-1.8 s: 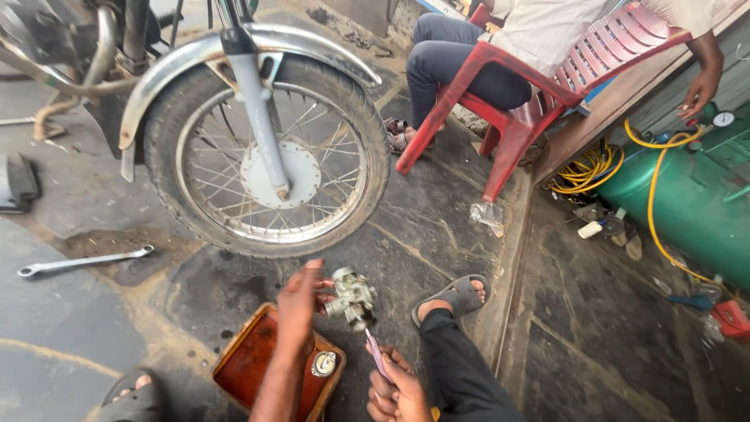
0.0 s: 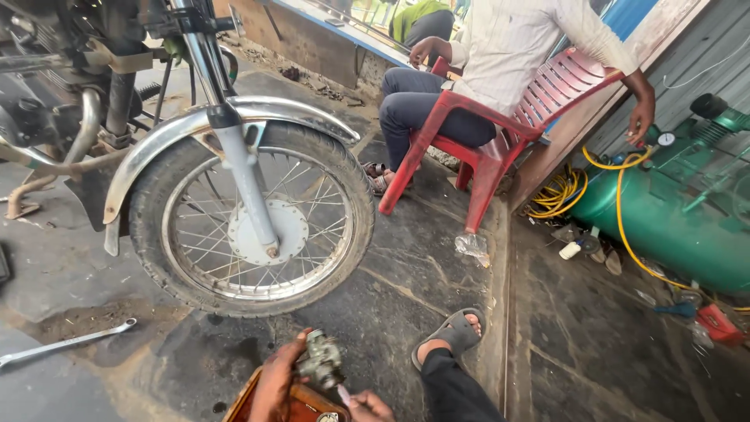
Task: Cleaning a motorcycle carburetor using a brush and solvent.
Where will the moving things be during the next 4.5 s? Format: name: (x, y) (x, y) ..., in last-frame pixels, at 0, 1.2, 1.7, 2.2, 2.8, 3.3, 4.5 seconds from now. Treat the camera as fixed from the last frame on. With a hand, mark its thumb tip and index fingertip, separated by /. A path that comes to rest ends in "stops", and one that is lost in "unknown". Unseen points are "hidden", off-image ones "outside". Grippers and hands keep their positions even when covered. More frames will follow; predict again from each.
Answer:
metal carburetor: (321, 359) (318, 377) (307, 387) (311, 399) (314, 392) (309, 386) (248, 389)
pink toothbrush: (343, 394) (330, 407) outside outside outside (323, 420) outside
left hand: (292, 336)/(306, 333) (298, 344)/(309, 358) (293, 356)/(304, 366) (297, 368)/(303, 379) (298, 358)/(307, 371) (287, 358)/(299, 368) (215, 369)/(238, 370)
right hand: (356, 398)/(354, 399) (333, 417)/(337, 417) outside/(334, 419) outside/(333, 418) outside/(330, 420) outside outside

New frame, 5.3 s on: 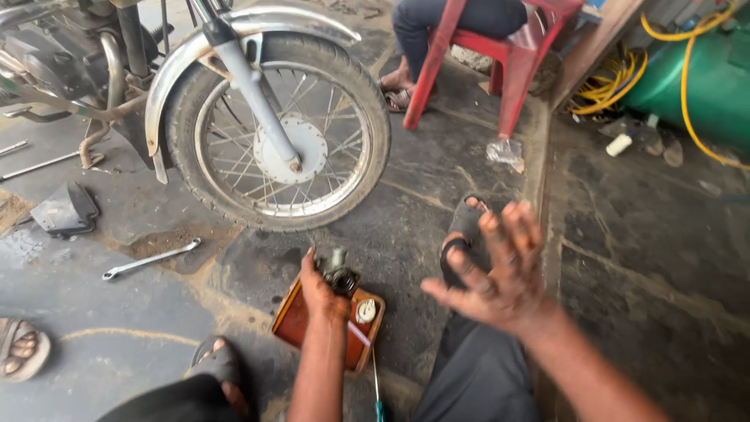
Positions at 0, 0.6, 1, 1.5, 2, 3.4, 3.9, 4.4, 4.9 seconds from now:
metal carburetor: (337, 274) (328, 292) (331, 300) (334, 313) (323, 321) hidden hidden (333, 277) (341, 267)
yellow squeeze bottle: hidden hidden hidden hidden hidden hidden hidden (522, 247) (444, 225)
left hand: (310, 251)/(323, 255) (303, 269)/(314, 269) unknown
right hand: (425, 288)/(455, 250) (446, 180)/(532, 115) (392, 226)/(425, 175) (355, 242)/(400, 172) (401, 180)/(452, 125) (484, 250)/(491, 216) unknown

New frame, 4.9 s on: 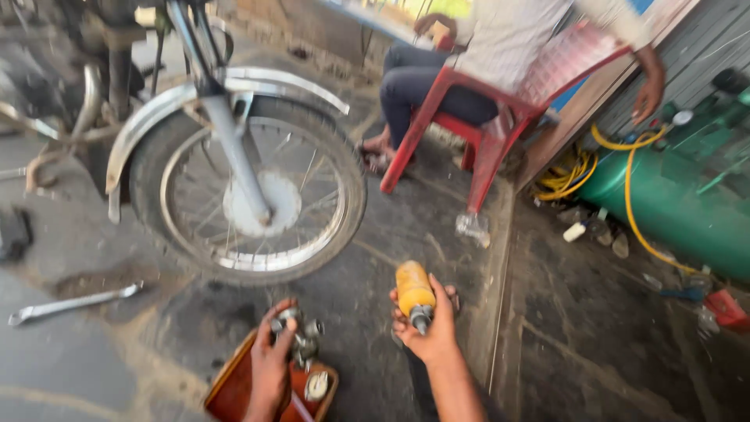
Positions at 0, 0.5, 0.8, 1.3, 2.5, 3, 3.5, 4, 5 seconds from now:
metal carburetor: (299, 338) (289, 358) (298, 356) (305, 359) (316, 356) (318, 351) (319, 355) (321, 354) (314, 350)
yellow squeeze bottle: (415, 293) (396, 313) (397, 340) (415, 344) (391, 328) (386, 332) (393, 322) (390, 333) (384, 322)
left hand: (292, 319)/(292, 303) (253, 341)/(290, 335) (270, 341)/(295, 340) (280, 332)/(305, 327) (329, 367)/(321, 323) (330, 366)/(323, 322) (333, 371)/(328, 329) (333, 371)/(328, 329) (293, 346)/(295, 326)
right hand: (431, 276)/(402, 284) (399, 315)/(402, 296) (379, 355)/(395, 320) (391, 363)/(419, 309) (362, 351)/(404, 296) (359, 361)/(391, 300) (365, 345)/(402, 290) (363, 359)/(396, 301) (362, 349)/(393, 294)

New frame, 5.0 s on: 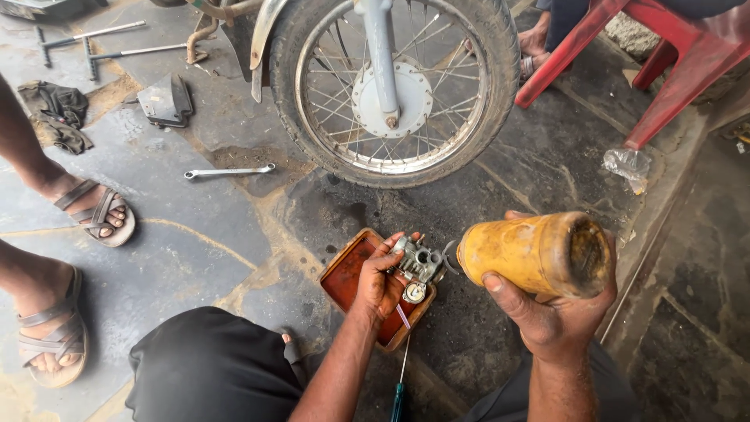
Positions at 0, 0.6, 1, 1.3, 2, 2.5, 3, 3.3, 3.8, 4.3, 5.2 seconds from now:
metal carburetor: (418, 260) (396, 260) (400, 262) (402, 265) (409, 269) (410, 268) (404, 261) (403, 260) (419, 268) (392, 286) (429, 270)
yellow squeeze bottle: (532, 254) (546, 255) (550, 272) (540, 278) (508, 259) (503, 269) (490, 243) (511, 254) (436, 335) hidden hidden
left hand: (399, 251)/(404, 233) (367, 233)/(391, 239) (380, 246)/(403, 233) (387, 250)/(402, 235) (394, 255)/(408, 238) (394, 257)/(408, 234) (390, 254)/(403, 229) (382, 238)/(406, 232) (420, 247)/(409, 239) (374, 255)/(391, 260) (318, 279)/(337, 277)
right hand: (499, 276)/(551, 225) (517, 279)/(555, 229) (522, 292)/(588, 231) (505, 293)/(571, 236) (475, 275)/(520, 236) (470, 288)/(513, 236) (472, 257)/(504, 218) (535, 251)/(520, 240) (442, 315)/(427, 330) (402, 295)/(402, 291) (354, 353)/(343, 315)

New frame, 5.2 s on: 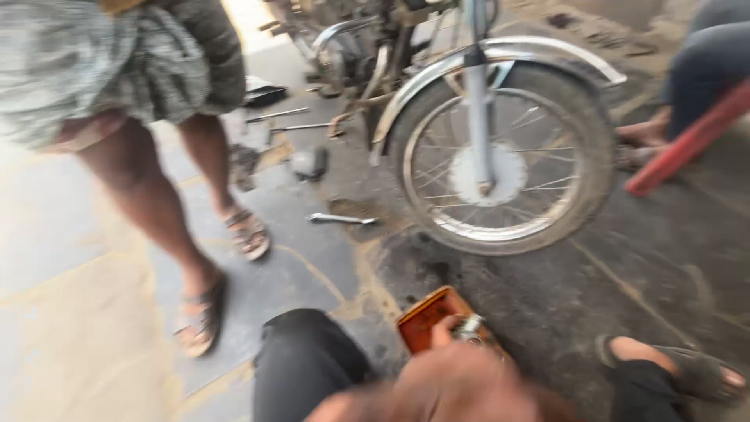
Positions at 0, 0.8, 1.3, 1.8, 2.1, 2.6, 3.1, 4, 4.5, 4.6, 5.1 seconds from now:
metal carburetor: (471, 332) (451, 345) (419, 335) (407, 332) (414, 325) (448, 333) (450, 336) (417, 317) (441, 321) (437, 317) (463, 335)
pink toothbrush: (444, 378) (444, 378) (444, 378) (428, 365) (429, 370) (447, 353) (446, 359) (430, 390) (443, 355) (443, 355) (479, 371)
left hand: (364, 330)/(381, 329) (433, 316)/(444, 323) (396, 319)/(407, 316) (393, 319)/(401, 318) (398, 311)/(408, 309) (446, 322)/(438, 305) (423, 306)/(445, 313) (394, 297)/(413, 295) (428, 304)/(424, 293) (421, 299)/(422, 291) (436, 299)/(448, 299)
right hand: (386, 373)/(381, 344) outside (505, 396)/(506, 381) (428, 375)/(428, 372) (429, 377)/(429, 374) (446, 383)/(451, 358) (447, 379)/(451, 375) (431, 395)/(430, 390) (446, 373)/(445, 377) (453, 378)/(451, 381) (489, 376)/(485, 373)

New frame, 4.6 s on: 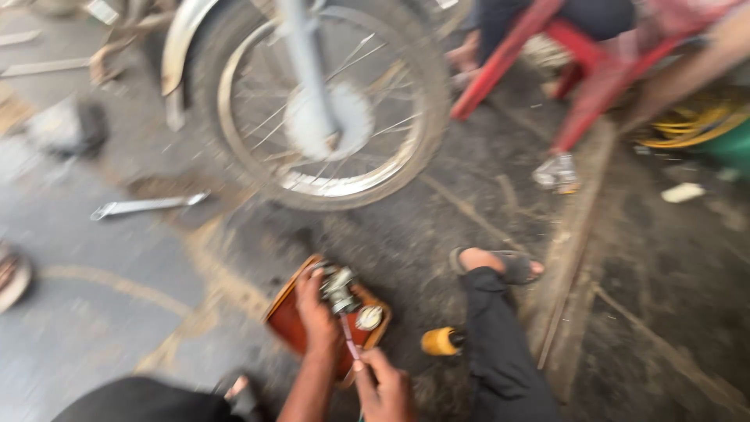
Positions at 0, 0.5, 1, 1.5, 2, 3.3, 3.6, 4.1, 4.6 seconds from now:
metal carburetor: (337, 288) (367, 299) (353, 295) (359, 291) (343, 285) (339, 287) (341, 271) (338, 280) (359, 289)
pink toothbrush: (349, 338) (386, 332) (379, 330) (369, 326) (361, 330) (342, 351) (342, 351) (342, 351) hidden
yellow squeeze bottle: (441, 341) (441, 341) (441, 341) (441, 341) (441, 341) (439, 335) (441, 323) (477, 300) (437, 302)
left hand: (317, 272)/(318, 261) (334, 268)/(347, 262) (320, 261)/(351, 246) (349, 271)/(349, 255) (328, 263)/(340, 263) (305, 262)/(345, 260) (354, 262)/(329, 245) (307, 260)/(327, 261) (328, 266)/(350, 271)
right hand: (362, 355)/(360, 357) (395, 330)/(391, 328) (386, 335)/(381, 323) (372, 335)/(370, 333) (373, 344)/(370, 347) (433, 341)/(432, 328) (438, 322)/(452, 312) (484, 303)/(476, 288) (418, 309)/(451, 279)

